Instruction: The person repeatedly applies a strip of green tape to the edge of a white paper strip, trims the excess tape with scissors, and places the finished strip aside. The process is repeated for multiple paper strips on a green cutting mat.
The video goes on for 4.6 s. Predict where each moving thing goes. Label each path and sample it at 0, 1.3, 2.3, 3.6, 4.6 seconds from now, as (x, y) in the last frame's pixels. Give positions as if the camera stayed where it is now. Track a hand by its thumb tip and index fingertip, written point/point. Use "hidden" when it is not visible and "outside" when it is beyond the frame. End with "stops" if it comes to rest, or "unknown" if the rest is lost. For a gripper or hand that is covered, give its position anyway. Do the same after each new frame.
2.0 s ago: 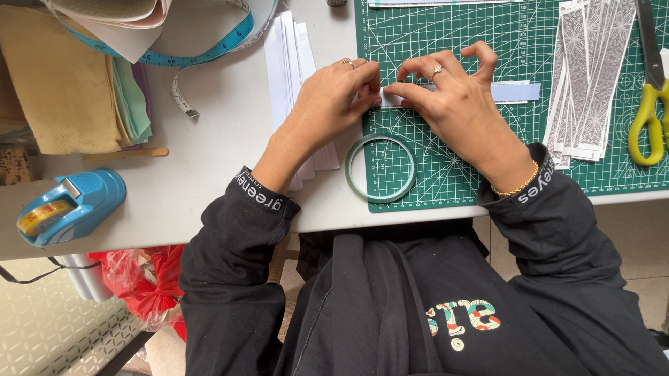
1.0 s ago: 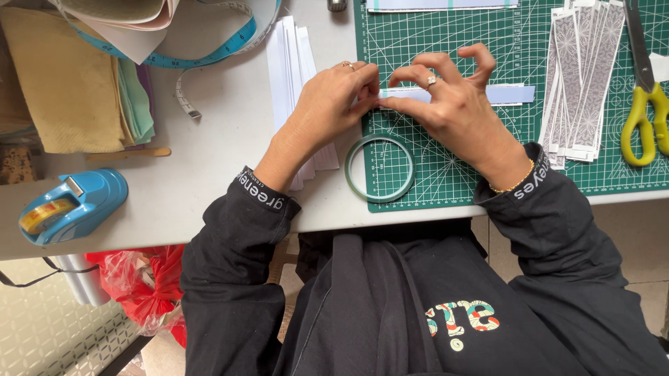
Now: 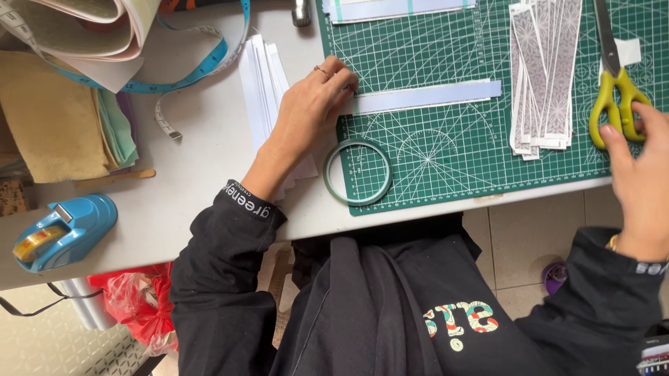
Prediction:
yellow-handled scissors: (614, 76) (470, 135) (463, 124) (598, 91) (598, 91)
layered white paper strip: (421, 97) (427, 89) (425, 87) (415, 74) (407, 96)
left hand: (350, 94)/(352, 84) (365, 94)/(363, 70) (365, 91)/(364, 70) (355, 90)/(355, 65) (340, 100)/(343, 81)
right hand: (611, 134)/(637, 116) (519, 166)/(512, 130) (504, 147)/(501, 113) (437, 96)/(433, 71) (470, 78)/(465, 66)

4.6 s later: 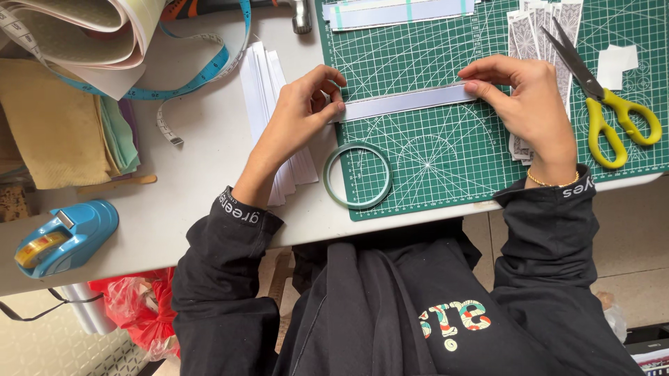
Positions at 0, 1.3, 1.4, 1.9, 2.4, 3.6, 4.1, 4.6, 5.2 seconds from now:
left hand: (340, 105)/(343, 86) (341, 108)/(344, 87) (340, 108)/(344, 87) (340, 108)/(346, 87) (349, 119)/(363, 104) (343, 137)/(326, 131) (337, 108)/(330, 100) (332, 112)/(328, 102) (345, 159)/(332, 156)
right hand: (469, 82)/(464, 72) (467, 85)/(464, 86) (469, 86)/(464, 86) (470, 84)/(465, 83) (470, 88)/(465, 88) (488, 79)/(474, 75) (482, 89)/(480, 85) (480, 92)/(474, 88) (434, 110)/(432, 105)

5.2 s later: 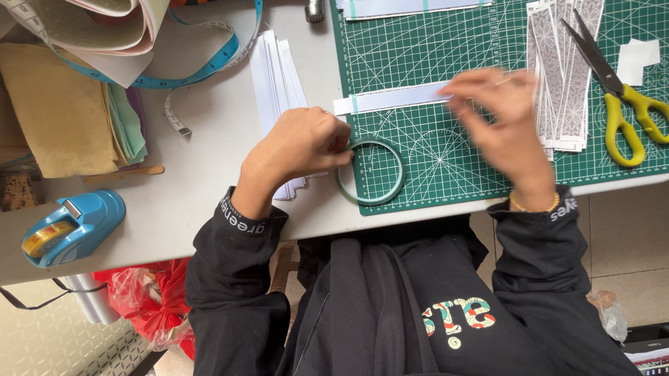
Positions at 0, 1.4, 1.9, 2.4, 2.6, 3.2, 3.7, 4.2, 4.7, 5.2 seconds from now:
green tape roll: (370, 170) (417, 161) (441, 159) (447, 165) stops
left hand: (351, 153)/(339, 150) (392, 168)/(420, 112) (445, 156)/(452, 115) (451, 137)/(464, 95) (451, 141)/(457, 92) unknown
right hand: (444, 104)/(442, 99) (545, 83)/(548, 86) (486, 64)/(491, 53) (475, 71)/(477, 59) (474, 71)/(477, 58) (474, 76)/(480, 63) (484, 58)/(496, 46) (482, 73)/(491, 66) (483, 93)/(491, 83) (485, 91)/(495, 86)

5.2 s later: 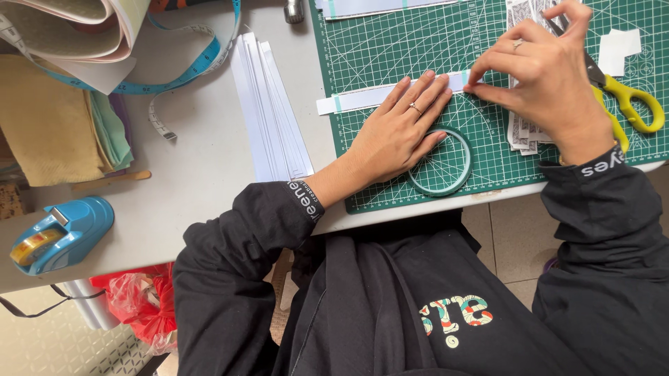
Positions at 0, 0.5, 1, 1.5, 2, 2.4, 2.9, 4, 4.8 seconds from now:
yellow-handled scissors: (600, 79) (600, 79) (595, 82) (613, 140) (570, 115) (567, 112) (618, 33) (602, 42) (602, 42)
right hand: (474, 86)/(484, 80) (569, 94)/(582, 83) (603, 121)/(630, 107) (613, 190)/(590, 142) (590, 151)/(570, 130) (593, 153)/(569, 125) (584, 88)/(615, 54) (441, 125)/(425, 116) (440, 130)/(424, 114)

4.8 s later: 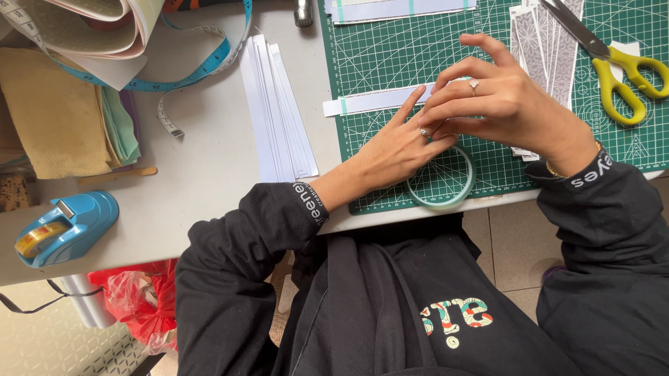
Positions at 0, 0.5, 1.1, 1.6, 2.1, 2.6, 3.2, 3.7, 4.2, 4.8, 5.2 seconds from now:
green tape roll: (439, 175) (442, 164) (437, 161) (412, 168) stops
left hand: (431, 145)/(450, 137) (446, 148)/(451, 125) (437, 146)/(452, 125) (382, 173)/(367, 170) (389, 161)/(413, 127) (395, 150)/(412, 115) (395, 154)/(410, 117) (398, 156)/(411, 117) stops
right hand: (442, 136)/(427, 120) (495, 91)/(483, 82) (468, 139)/(465, 129) (453, 76)/(458, 73) (412, 82)/(415, 72) (412, 83)/(412, 74) (407, 88)/(411, 65) (412, 83)/(415, 61) (425, 81)/(431, 53) (414, 102)/(411, 79) (416, 100)/(413, 79)

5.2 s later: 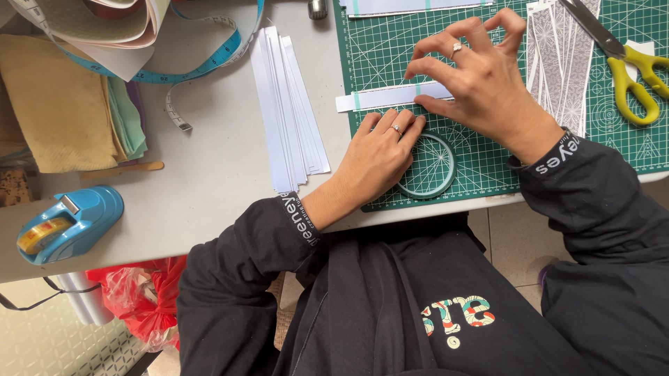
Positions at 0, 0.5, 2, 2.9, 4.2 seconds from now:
yellow-handled scissors: (617, 53) (617, 53) (543, 160) (514, 143) (604, 47)
green tape roll: (423, 165) (423, 165) (414, 166) (410, 171) (406, 168)
left hand: (406, 152)/(422, 116) (350, 109)/(352, 73) (398, 142)/(386, 135) (398, 148)/(386, 139) (370, 109)/(378, 87)
right hand: (423, 97)/(421, 75) (493, 85)/(506, 53) (580, 201)/(567, 178) (553, 179)/(546, 156) (475, 86)/(482, 71)

